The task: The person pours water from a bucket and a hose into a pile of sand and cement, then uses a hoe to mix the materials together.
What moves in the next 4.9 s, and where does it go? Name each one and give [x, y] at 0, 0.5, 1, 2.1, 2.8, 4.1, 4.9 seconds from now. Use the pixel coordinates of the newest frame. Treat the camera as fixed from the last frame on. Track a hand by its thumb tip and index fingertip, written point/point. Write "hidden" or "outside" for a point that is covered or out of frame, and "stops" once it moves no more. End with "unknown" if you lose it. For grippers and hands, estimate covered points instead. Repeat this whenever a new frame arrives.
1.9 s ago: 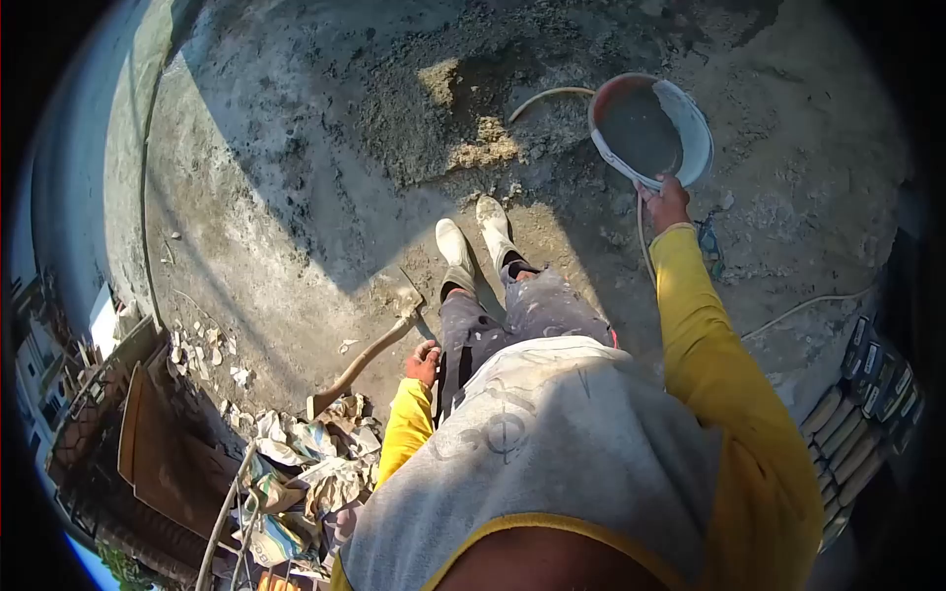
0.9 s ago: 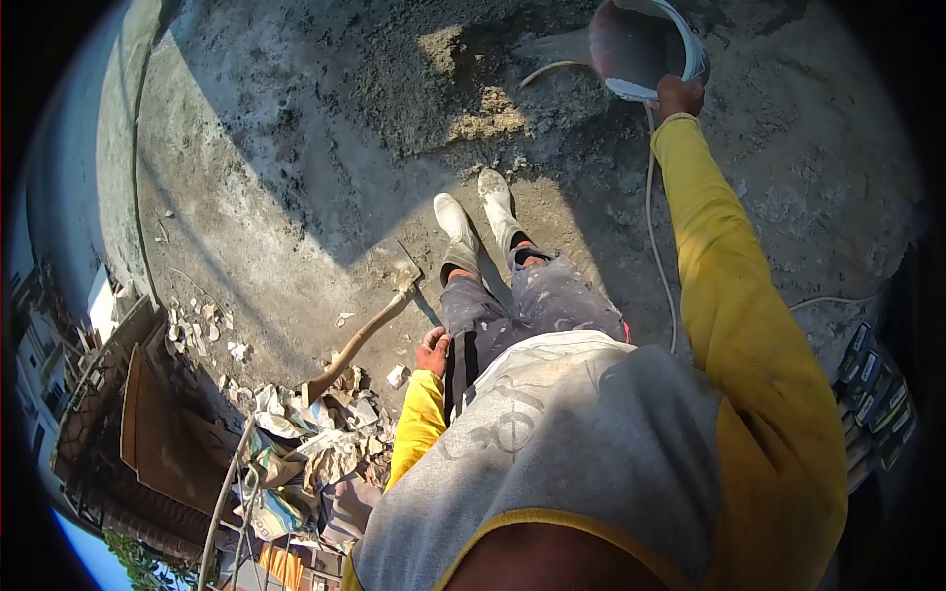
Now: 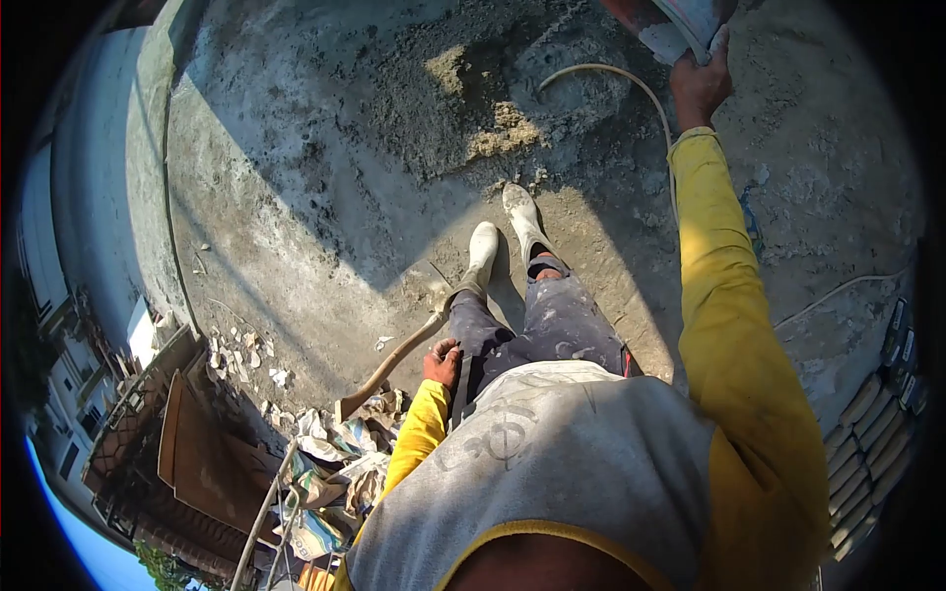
small red and white bucket: [673, 21] [699, 371] [607, 465] [608, 428] [630, 451] [712, 103] [641, 306]
left hand: [454, 349]/[454, 341] [384, 311]/[385, 299] [431, 288]/[431, 273] [404, 354]/[409, 338] [438, 263]/[440, 247] [441, 300]/[442, 294] [546, 291]/[539, 272]
right hand: [689, 47]/[725, 29] [670, 410]/[674, 403] [594, 493]/[596, 492] [597, 442]/[610, 448] [613, 479]/[612, 471] [719, 100]/[763, 99] [625, 358]/[614, 345]

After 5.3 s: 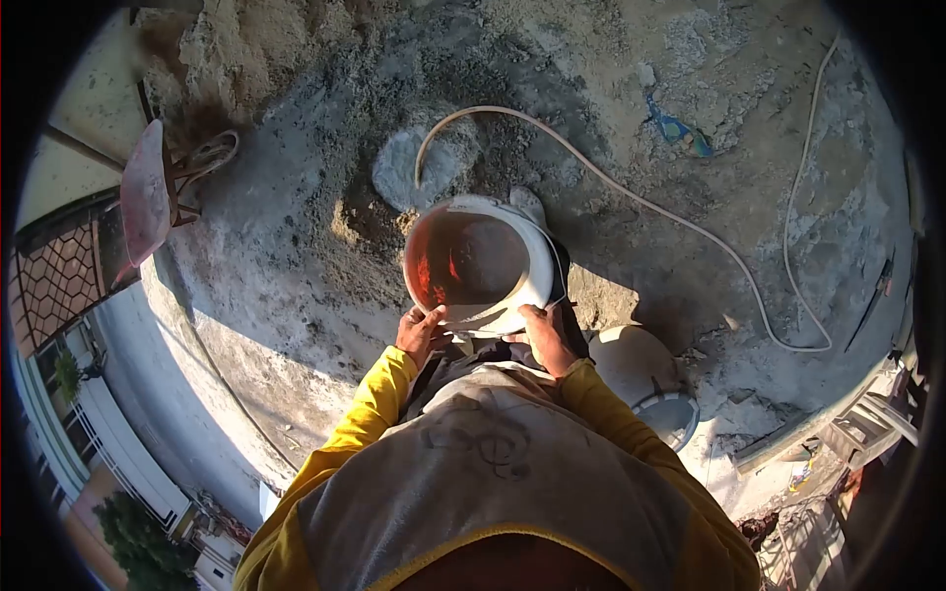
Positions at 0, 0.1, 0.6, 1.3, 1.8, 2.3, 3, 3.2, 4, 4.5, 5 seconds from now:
small red and white bucket: [477, 266] [476, 253] [438, 302] [457, 347] [453, 344] [452, 343] [456, 344] [457, 346] [447, 344] [446, 331] [459, 320]
beige water hose: [606, 179] [606, 179] [572, 152] [515, 103] [539, 87] [539, 87] [537, 88] [538, 87] [545, 83] [545, 71] [543, 61]
left hand: [443, 313]/[443, 309] [453, 297]/[448, 291] [446, 343]/[447, 353] [486, 371]/[491, 372] [481, 370]/[485, 371] [480, 369]/[487, 370] [484, 372]/[492, 371] [485, 374]/[493, 373] [469, 373]/[473, 373] [464, 356]/[466, 358] [465, 350]/[462, 349]
right hand: [520, 309]/[521, 305] [522, 283]/[523, 281] [546, 138]/[558, 135] [477, 112]/[483, 103] [489, 93]/[496, 88] [488, 94]/[496, 89] [487, 95]/[494, 91] stops

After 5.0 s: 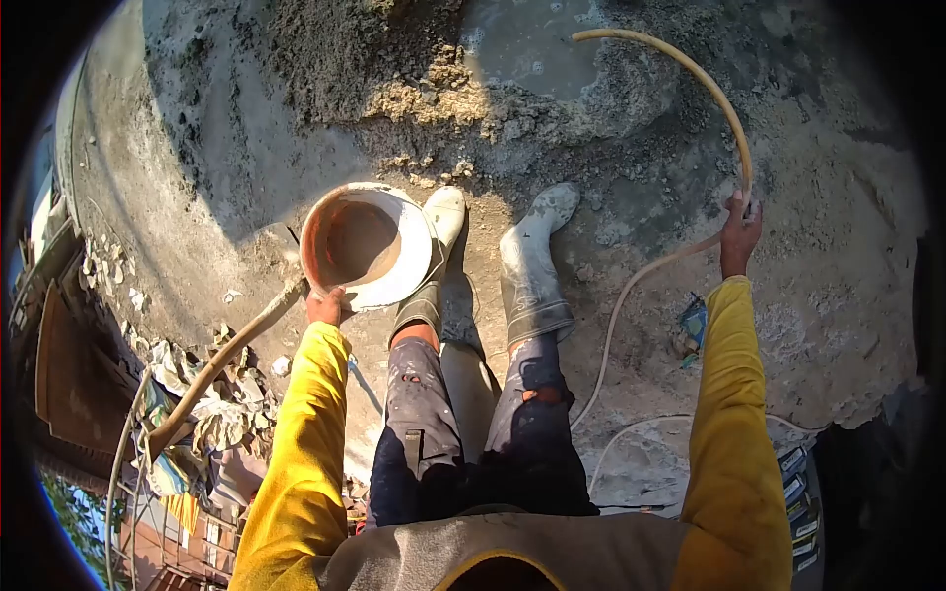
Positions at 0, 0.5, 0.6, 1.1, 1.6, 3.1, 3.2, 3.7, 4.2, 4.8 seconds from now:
small red and white bucket: [367, 247] [350, 211] [355, 205] [375, 230] stops
left hand: [340, 288]/[335, 277] [354, 254]/[365, 255] [365, 252]/[374, 250] [415, 355]/[402, 331] [446, 395]/[420, 355] [451, 389]/[424, 353] stops

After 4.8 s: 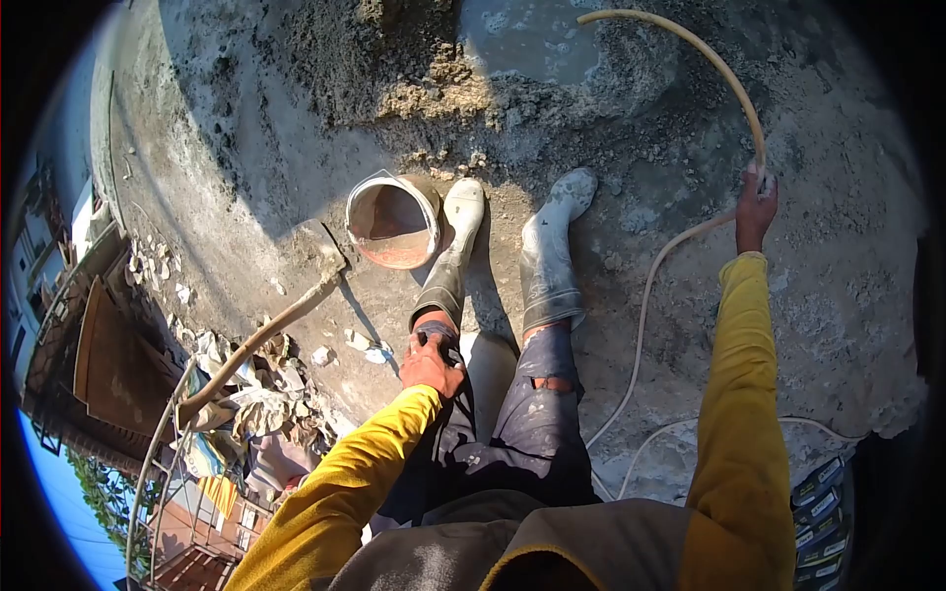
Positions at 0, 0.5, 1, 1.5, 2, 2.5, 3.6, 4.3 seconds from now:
beige water hose: [761, 168] [773, 215] [734, 573] outside [479, 565] [481, 459] [484, 549] [518, 560]
right hand: [752, 166]/[754, 169] [766, 212]/[768, 212] [738, 577]/[745, 567] outside [449, 565]/[454, 567] [451, 465]/[448, 466] [481, 582]/[485, 572] [456, 538]/[458, 535]

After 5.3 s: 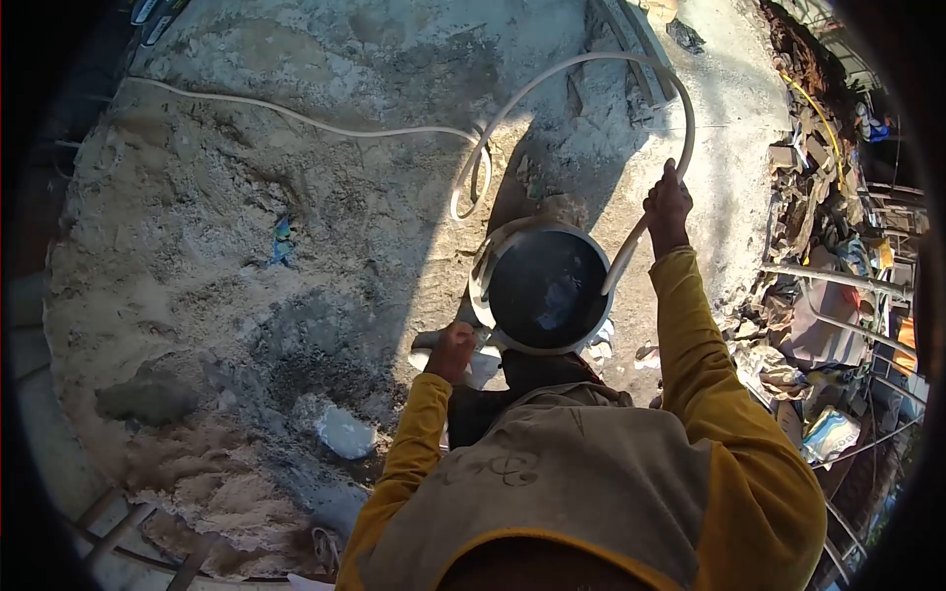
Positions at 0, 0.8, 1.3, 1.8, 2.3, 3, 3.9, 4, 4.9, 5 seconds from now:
beige water hose: [684, 160] [698, 167] [577, 159] [442, 309] [457, 317] [476, 355] [560, 365] [572, 367] [592, 347] [592, 344]
left hand: [473, 337]/[468, 330] [430, 402]/[428, 399] [440, 403]/[438, 402] [449, 431]/[447, 427] [472, 451]/[472, 449] [477, 456]/[478, 453] [482, 465]/[482, 461] [478, 475]/[478, 470] [524, 530]/[521, 526] [524, 531]/[520, 527]
right hand: [669, 161]/[667, 182] [687, 164]/[683, 174] [568, 169]/[577, 165] [459, 310]/[456, 304] [468, 313]/[463, 307] [488, 344]/[484, 343] [557, 348]/[559, 339] [572, 341]/[572, 324] [588, 321]/[599, 306] [588, 323]/[598, 308]

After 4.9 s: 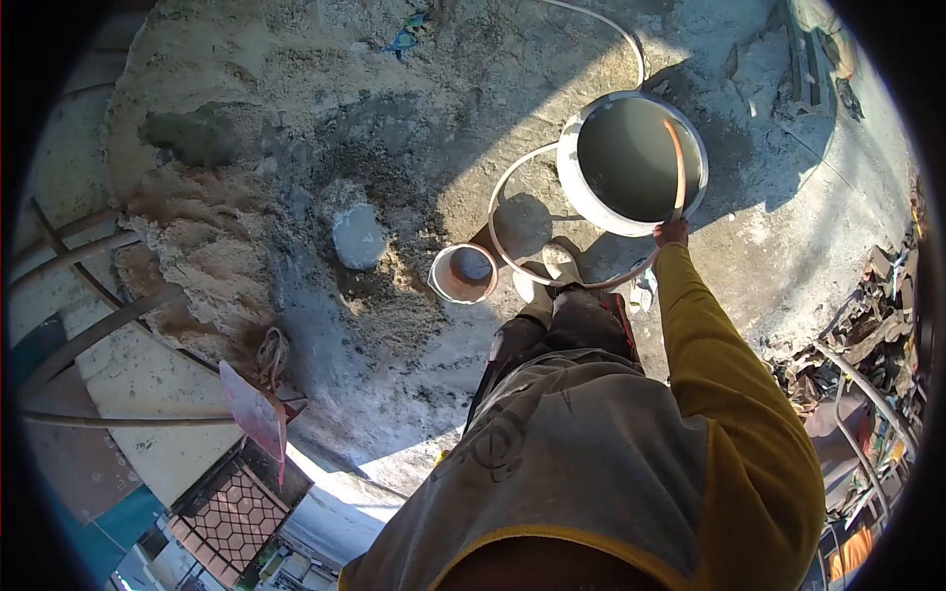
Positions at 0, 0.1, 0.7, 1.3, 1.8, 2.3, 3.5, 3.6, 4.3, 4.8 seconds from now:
beige water hose: [647, 262] [650, 257] [651, 257] [620, 272] [575, 304] [641, 278] [683, 273] [682, 274] [685, 264] [686, 274]
left hand: [468, 413]/[467, 408] [467, 413]/[466, 408] [457, 420]/[456, 413] [399, 411]/[400, 403] [388, 367]/[395, 362] [410, 366]/[410, 360] [419, 362]/[419, 358] [418, 362]/[419, 359] [370, 354]/[374, 352] [410, 367]/[412, 366]
right hand: [660, 225]/[676, 220] [659, 225]/[675, 221] [656, 234]/[679, 232] [569, 267]/[604, 254] [535, 332]/[548, 321] [610, 269]/[650, 270] [687, 247]/[696, 251] [683, 250]/[695, 254] [694, 233]/[701, 240] [690, 250]/[697, 260]

